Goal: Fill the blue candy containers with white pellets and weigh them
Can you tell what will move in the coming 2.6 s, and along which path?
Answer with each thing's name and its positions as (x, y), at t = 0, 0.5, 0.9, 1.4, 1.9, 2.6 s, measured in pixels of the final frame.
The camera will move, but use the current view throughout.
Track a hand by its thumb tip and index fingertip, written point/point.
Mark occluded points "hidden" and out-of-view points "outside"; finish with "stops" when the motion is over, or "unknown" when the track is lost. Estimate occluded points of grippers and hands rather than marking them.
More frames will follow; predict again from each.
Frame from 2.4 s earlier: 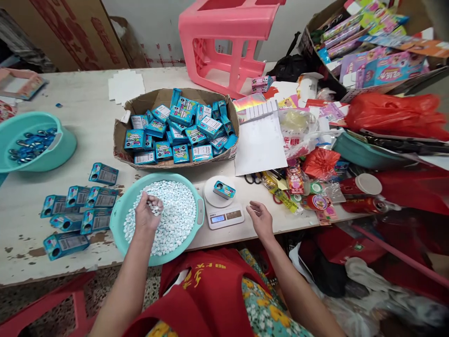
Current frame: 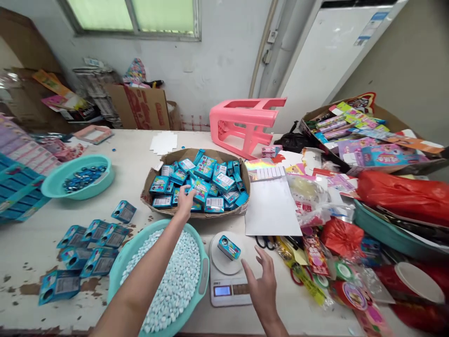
blue candy container: (197, 189) (207, 288) (195, 309) (166, 280) (158, 277) (152, 281)
handful of white pellets: hidden hidden hidden (146, 268) (143, 265) (138, 273)
left hand: (197, 192)/(192, 188) (154, 258)/(153, 253) (169, 253)/(166, 250) (151, 250)/(155, 254) (143, 243)/(146, 252) (139, 245)/(140, 255)
right hand: (244, 260)/(254, 246) (221, 283)/(217, 272) (199, 295)/(206, 283) (159, 285)/(170, 272) (154, 282)/(159, 268) (147, 287)/(154, 270)

